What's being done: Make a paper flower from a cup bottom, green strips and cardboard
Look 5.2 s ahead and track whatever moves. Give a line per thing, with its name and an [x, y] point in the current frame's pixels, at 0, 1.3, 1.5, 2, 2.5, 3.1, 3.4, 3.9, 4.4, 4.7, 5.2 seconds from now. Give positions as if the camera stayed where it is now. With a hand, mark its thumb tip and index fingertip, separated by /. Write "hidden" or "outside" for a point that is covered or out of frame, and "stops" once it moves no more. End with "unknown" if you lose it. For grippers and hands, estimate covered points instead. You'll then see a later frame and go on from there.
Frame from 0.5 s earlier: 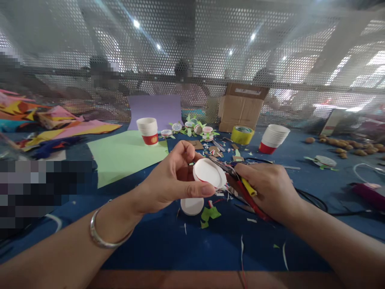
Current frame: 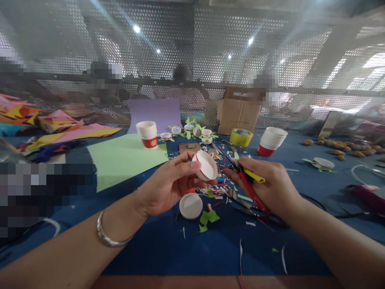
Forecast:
white paper cup bottom: [205, 166] [211, 186] [210, 186] [211, 189] [210, 191] [209, 175] [214, 182] [211, 185] [206, 165] [207, 167] [210, 172]
red and yellow scissors: [244, 178] [239, 183] [238, 184] [238, 187] [239, 188] [240, 178] [240, 179] [240, 179] [236, 177] [235, 178] [238, 180]
left hand: [203, 163]/[206, 161] [205, 182]/[216, 174] [206, 183]/[213, 173] [205, 187]/[215, 178] [205, 193]/[214, 177] [216, 196]/[211, 162] [214, 177]/[212, 165] [210, 174]/[216, 169] [201, 158]/[201, 151] [203, 164]/[202, 154] [204, 167]/[204, 162]
right hand: [228, 172]/[242, 181] [231, 181]/[234, 182] [230, 181]/[236, 183] [233, 182]/[237, 187] [232, 182]/[242, 192] [218, 180]/[231, 184] [219, 182]/[228, 183] [220, 183]/[227, 182] [220, 180]/[231, 178] [219, 183]/[228, 174] [226, 179]/[232, 177]

